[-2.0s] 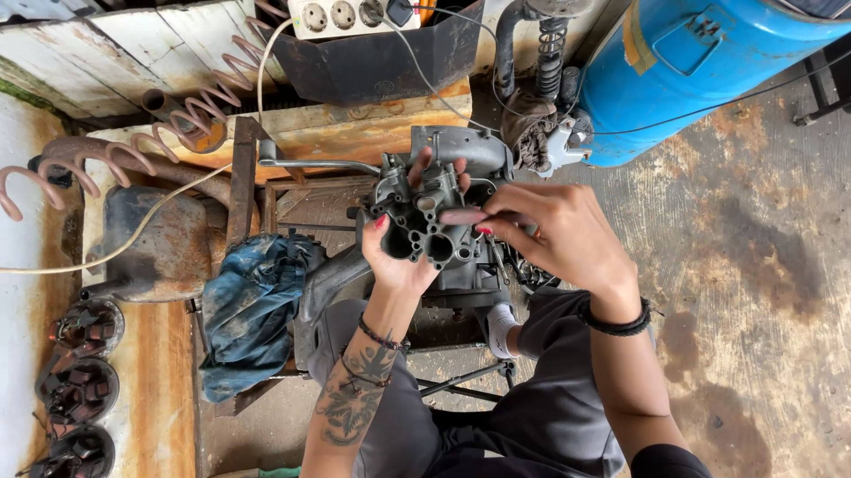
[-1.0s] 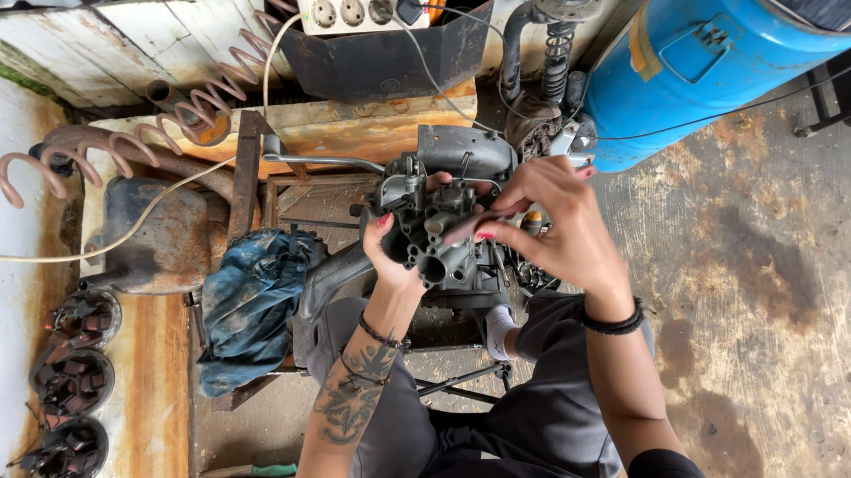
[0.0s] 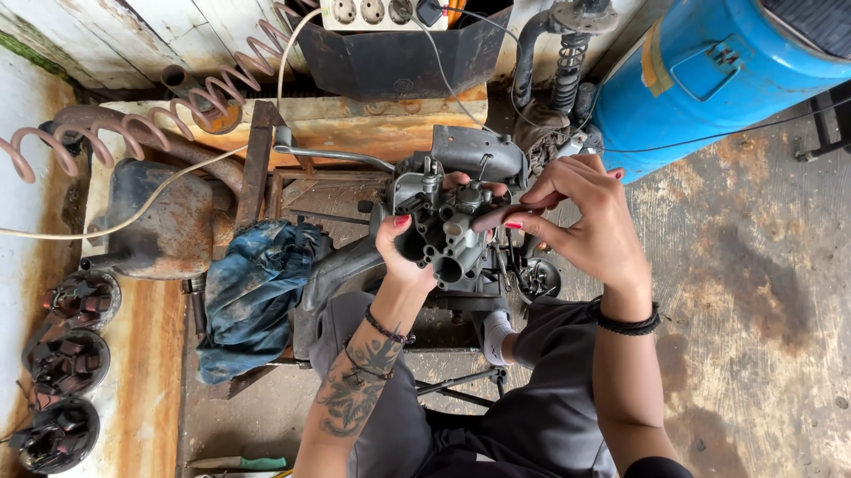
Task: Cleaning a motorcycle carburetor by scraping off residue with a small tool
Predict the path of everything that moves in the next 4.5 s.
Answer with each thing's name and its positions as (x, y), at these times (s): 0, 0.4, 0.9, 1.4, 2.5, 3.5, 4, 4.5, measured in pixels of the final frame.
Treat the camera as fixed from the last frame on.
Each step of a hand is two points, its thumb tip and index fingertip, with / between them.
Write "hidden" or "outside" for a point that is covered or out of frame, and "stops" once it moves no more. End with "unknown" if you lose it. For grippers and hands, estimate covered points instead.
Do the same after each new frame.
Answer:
gray metal carburetor body: (445, 234) (443, 233) (444, 231) (443, 234) (442, 227) (462, 227) (454, 234) (465, 241)
reddish long-handled wire brush: (529, 206) (526, 206) (521, 225) (518, 247) (548, 208) (555, 208) (552, 237) (539, 236)
left hand: (403, 218)/(464, 174) (402, 218)/(463, 172) (401, 219)/(459, 176) (392, 215)/(456, 177) (396, 214)/(455, 169) (421, 167)/(496, 174) (420, 192)/(471, 187) (441, 189)/(482, 191)
right hand: (506, 223)/(528, 206) (502, 223)/(525, 209) (498, 235)/(513, 227) (493, 257)/(508, 253) (516, 214)/(540, 211) (528, 204)/(531, 207) (523, 239)/(529, 242) (498, 280)/(519, 235)

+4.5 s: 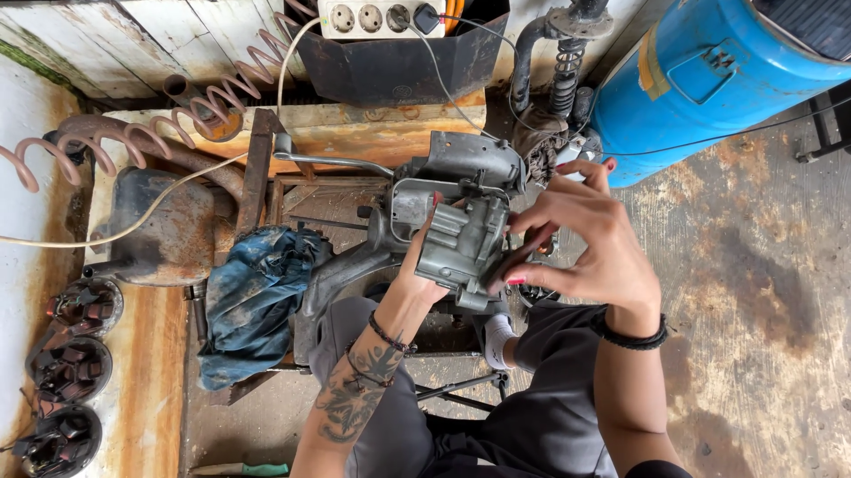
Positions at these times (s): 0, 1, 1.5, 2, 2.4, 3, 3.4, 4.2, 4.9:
gray metal carburetor body: (463, 247) (457, 264) (460, 256) (455, 247) (453, 234) (441, 224) (455, 223) (459, 226) (449, 201)
reddish long-handled wire brush: (536, 242) (547, 230) (542, 237) (517, 266) (510, 264) (550, 242) (551, 237) (477, 204) (486, 186)
left hand: (439, 195)/(479, 197) (442, 202)/(473, 208) (441, 197)/(471, 205) (432, 190)/(463, 196) (417, 189)/(450, 190) (398, 193)/(441, 181) (407, 192)/(440, 179) (413, 188)/(453, 180) (400, 174)/(460, 167)
right hand: (496, 286)/(516, 241) (505, 266)/(543, 224) (507, 271)/(539, 238) (483, 309)/(515, 269) (474, 299)/(510, 261) (501, 262)/(542, 244) (505, 260)/(539, 237) (442, 267)/(465, 180) (448, 246)/(471, 164)

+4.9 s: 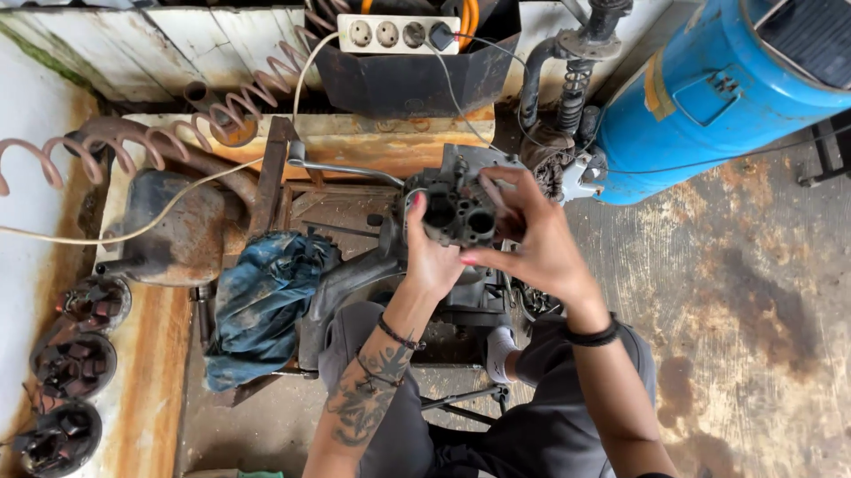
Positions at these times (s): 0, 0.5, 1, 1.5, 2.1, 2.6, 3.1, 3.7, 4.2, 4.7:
gray metal carburetor body: (460, 212) (467, 216) (464, 219) (471, 220) (466, 209) (459, 212) (443, 206) (447, 213) (454, 223) (463, 227)
reddish long-handled wire brush: (497, 199) (531, 243) (536, 239) (539, 245) (555, 243) (528, 275) (488, 279) (538, 231) (544, 255) (557, 255)
left hand: (413, 184)/(471, 180) (418, 188)/(478, 194) (414, 187)/(485, 199) (417, 197)/(474, 197) (426, 218)/(458, 204) (417, 219)/(450, 201) (394, 207)/(444, 181) (400, 216)/(459, 181) (414, 226)/(447, 211) (424, 226)/(459, 216)
right hand: (459, 256)/(484, 178) (519, 253)/(520, 240) (523, 242)/(534, 239) (534, 256)/(530, 243) (556, 248)/(545, 245) (525, 269)/(507, 272) (485, 273)/(474, 276) (527, 238)/(522, 219) (550, 261)/(546, 249) (562, 263)/(571, 243)

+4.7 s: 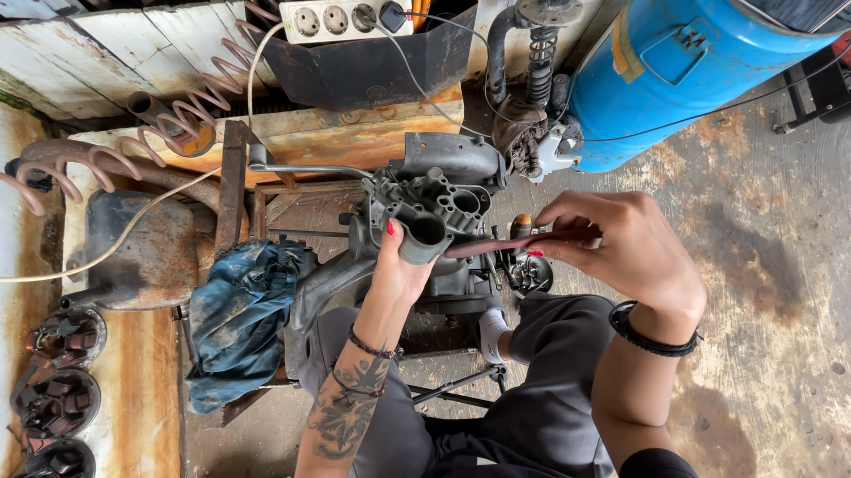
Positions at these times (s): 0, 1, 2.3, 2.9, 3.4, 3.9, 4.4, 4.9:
gray metal carburetor body: (433, 218) (437, 224) (513, 259) (481, 307) (515, 260) (530, 236) (504, 254) (518, 235)
reddish long-handled wire brush: (525, 242) (522, 225) (625, 149) (631, 137) (632, 153) (620, 161) (604, 156) (602, 163)
left hand: (392, 223)/(429, 206) (400, 222)/(438, 208) (479, 252)/(515, 223) (512, 236)/(534, 243) (495, 207)/(530, 222) (505, 216)/(534, 209) (481, 243)/(522, 263) (501, 214)/(526, 211)
right hand: (532, 249)/(539, 227) (539, 217)/(564, 193) (665, 108)/(651, 114) (673, 109)/(629, 129) (681, 120)/(635, 141) (643, 132)/(594, 157) (626, 137)/(574, 176) (626, 140)/(576, 187)

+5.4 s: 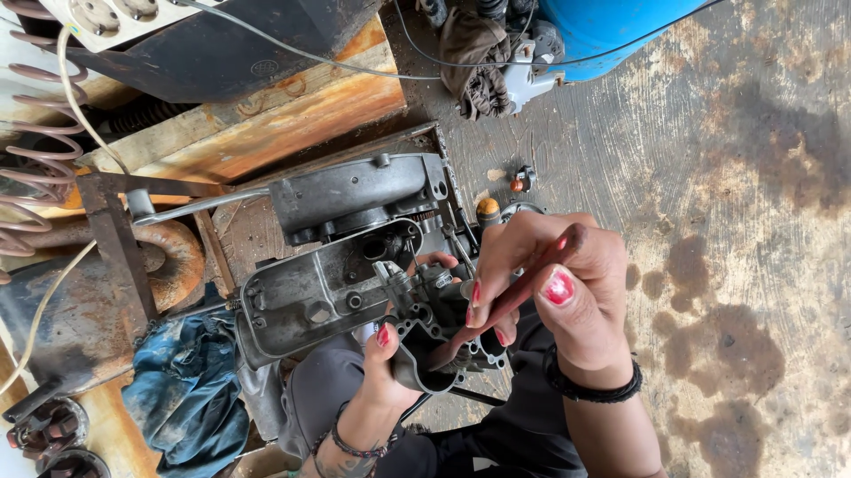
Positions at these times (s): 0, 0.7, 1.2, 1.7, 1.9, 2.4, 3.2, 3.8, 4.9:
gray metal carburetor body: (436, 329) (431, 330) (433, 332) (432, 332) (433, 332) (434, 323) (406, 334) (388, 313) (329, 374)
reddish long-handled wire brush: (505, 301) (486, 310) (492, 304) (480, 308) (497, 295) (541, 226) (440, 292) (425, 271) (419, 264)
left hand: (392, 326)/(445, 265) (390, 329)/(448, 266) (391, 327)/(443, 267) (388, 328)/(449, 269) (390, 330)/(444, 269) (393, 336)/(426, 278) (341, 289)/(421, 292) (309, 286)/(402, 257) (327, 447)/(325, 260)
right hand: (545, 280)/(479, 299) (502, 283)/(454, 302) (517, 256)/(462, 282) (502, 262)/(450, 283) (534, 248)/(476, 266) (629, 175)/(581, 199) (484, 226)/(456, 250) (466, 256)/(459, 242) (403, 273)/(423, 258)

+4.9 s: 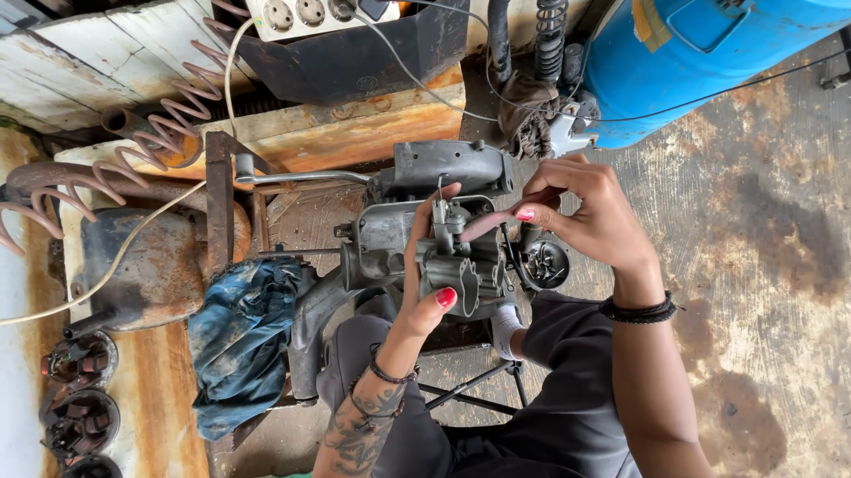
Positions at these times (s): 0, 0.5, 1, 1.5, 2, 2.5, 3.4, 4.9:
gray metal carburetor body: (459, 263) (467, 263) (467, 267) (472, 269) (469, 267) (471, 268) (477, 276) (477, 281)
reddish long-handled wire brush: (521, 210) (511, 230) (527, 215) (515, 233) (519, 221) (566, 191) (519, 214) (536, 202)
left hand: (461, 306)/(462, 186) (458, 299)/(465, 188) (453, 302)/(458, 199) (466, 304)/(471, 190) (459, 297)/(465, 189) (431, 283)/(470, 196) (434, 270)/(487, 200) (443, 262)/(496, 205)
right hand: (510, 213)/(522, 208) (500, 236)/(512, 229) (522, 223)/(533, 213) (501, 239)/(511, 228) (510, 226)/(516, 212) (552, 208)/(559, 194) (499, 222)/(504, 218) (520, 204)/(526, 190)

